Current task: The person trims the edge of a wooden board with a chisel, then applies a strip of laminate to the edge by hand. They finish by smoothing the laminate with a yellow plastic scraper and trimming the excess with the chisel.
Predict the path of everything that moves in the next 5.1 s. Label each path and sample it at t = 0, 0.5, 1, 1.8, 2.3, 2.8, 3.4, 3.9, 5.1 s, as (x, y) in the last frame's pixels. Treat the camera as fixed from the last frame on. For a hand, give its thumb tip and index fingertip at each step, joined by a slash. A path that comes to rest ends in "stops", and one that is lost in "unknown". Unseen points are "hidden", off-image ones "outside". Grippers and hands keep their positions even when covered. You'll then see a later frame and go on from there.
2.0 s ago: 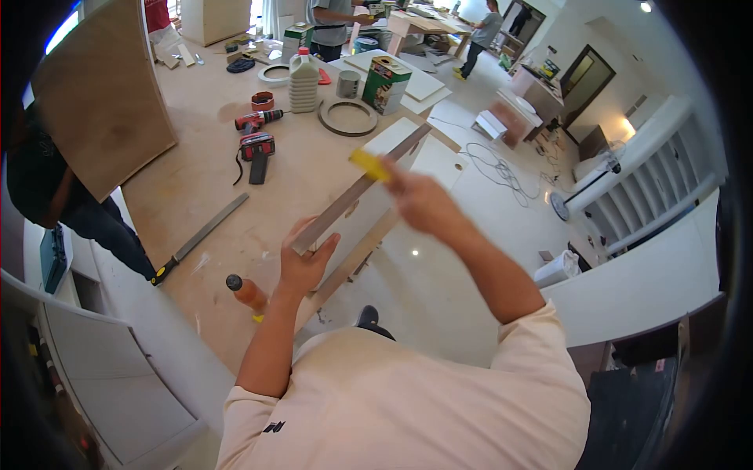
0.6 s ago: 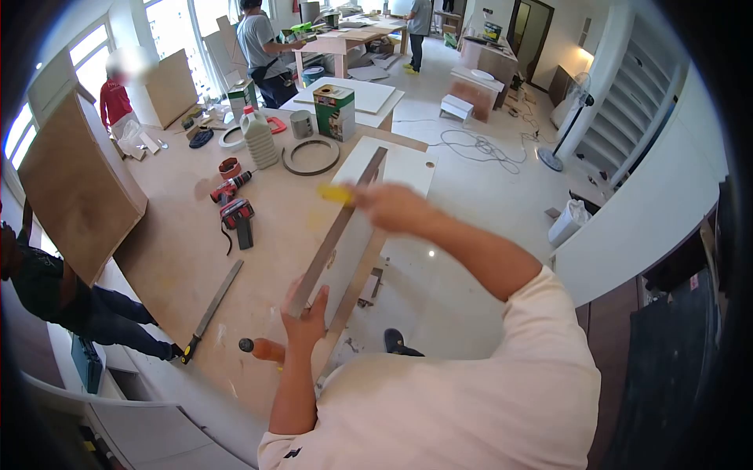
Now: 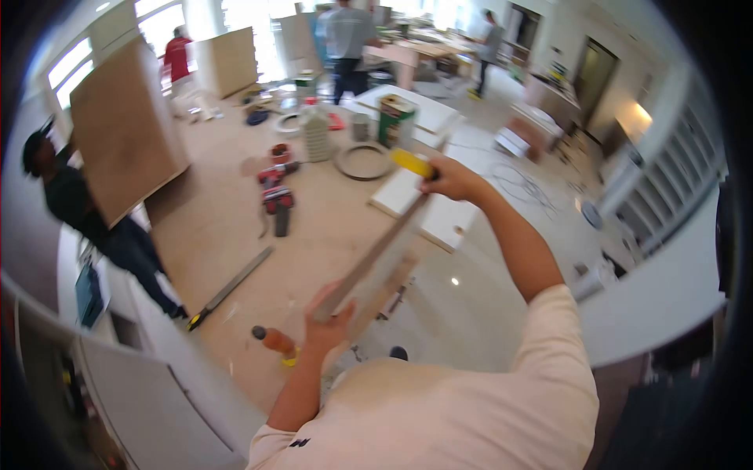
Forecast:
yellow-handled chisel: (428, 172) (427, 168) (440, 142) (445, 180) (335, 305) (329, 299) (349, 296) (341, 321) (435, 188)
white board with brown laminate edge: (379, 256) (378, 260) (382, 255) (383, 256) (374, 255) (370, 257) (353, 265) (374, 250) (380, 257)
right hand: (423, 190)/(422, 179) (423, 187)/(423, 179) (429, 154)/(436, 145) (447, 182)/(444, 165) (350, 312)/(328, 286) (340, 312)/(318, 285) (349, 284)/(331, 252) (351, 332)/(330, 296) (438, 197)/(433, 176)

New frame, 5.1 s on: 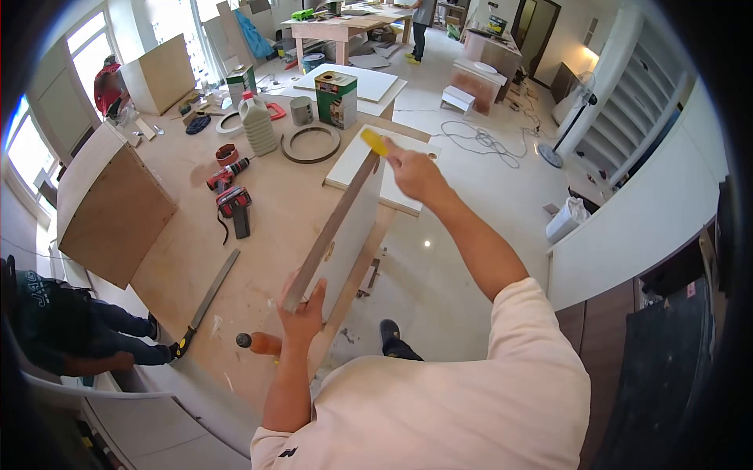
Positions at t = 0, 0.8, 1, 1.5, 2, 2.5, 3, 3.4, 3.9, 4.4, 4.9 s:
yellow-handled chisel: (386, 153) (351, 204) (382, 138) (402, 124) (391, 138) (352, 200) (314, 296) (307, 300) (299, 307) (300, 292) (323, 251)
white board with brown laminate edge: (344, 234) (343, 231) (346, 228) (350, 223) (350, 225) (334, 237) (325, 241) (320, 244) (316, 244) (319, 238) (332, 240)
right hand: (390, 161)/(382, 141) (362, 215)/(346, 192) (388, 144)/(382, 134) (402, 128)/(399, 110) (393, 140)/(387, 125) (352, 207)/(345, 182) (317, 293)/(294, 261) (313, 306)/(289, 272) (305, 313)/(279, 275) (305, 307)/(282, 272) (335, 262)/(313, 233)

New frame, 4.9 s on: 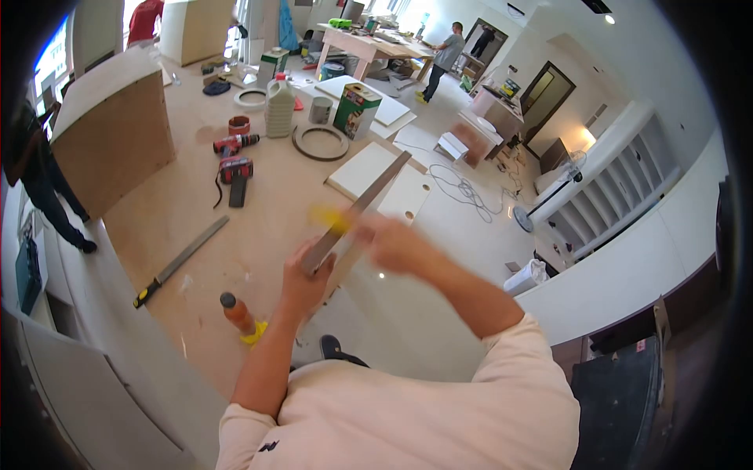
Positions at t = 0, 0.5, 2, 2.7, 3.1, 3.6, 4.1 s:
yellow-handled chisel: (349, 226) (442, 148) (445, 129) (427, 123) (430, 124) (431, 119) (415, 134)
left hand: (329, 256)/(325, 240) (327, 251)/(319, 236) (328, 257)/(320, 244) (322, 260)/(306, 265) (325, 260)/(306, 273) (321, 264)/(310, 257) (330, 260)/(320, 249)
right hand: (357, 238)/(345, 207) (437, 148)/(438, 137) (436, 134)/(433, 133) (421, 127)/(419, 127) (423, 130)/(423, 130) (424, 122)/(424, 123) (405, 142)/(404, 140)

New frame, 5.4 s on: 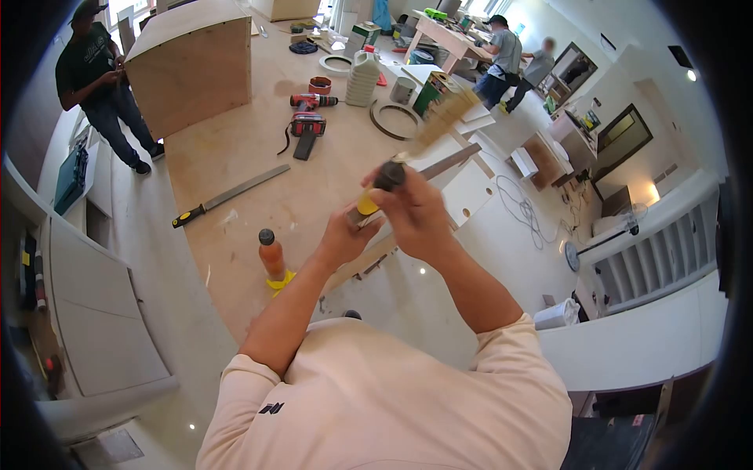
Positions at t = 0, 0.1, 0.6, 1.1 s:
yellow-handled chisel: (391, 175) (396, 163) (439, 136) (502, 121)
left hand: (381, 222)/(379, 203) (380, 222)/(379, 205) (382, 224)/(381, 209) (363, 236)/(361, 220)
right hand: (379, 194)/(375, 178) (380, 182)/(378, 167) (425, 151)/(425, 144) (497, 125)/(496, 124)

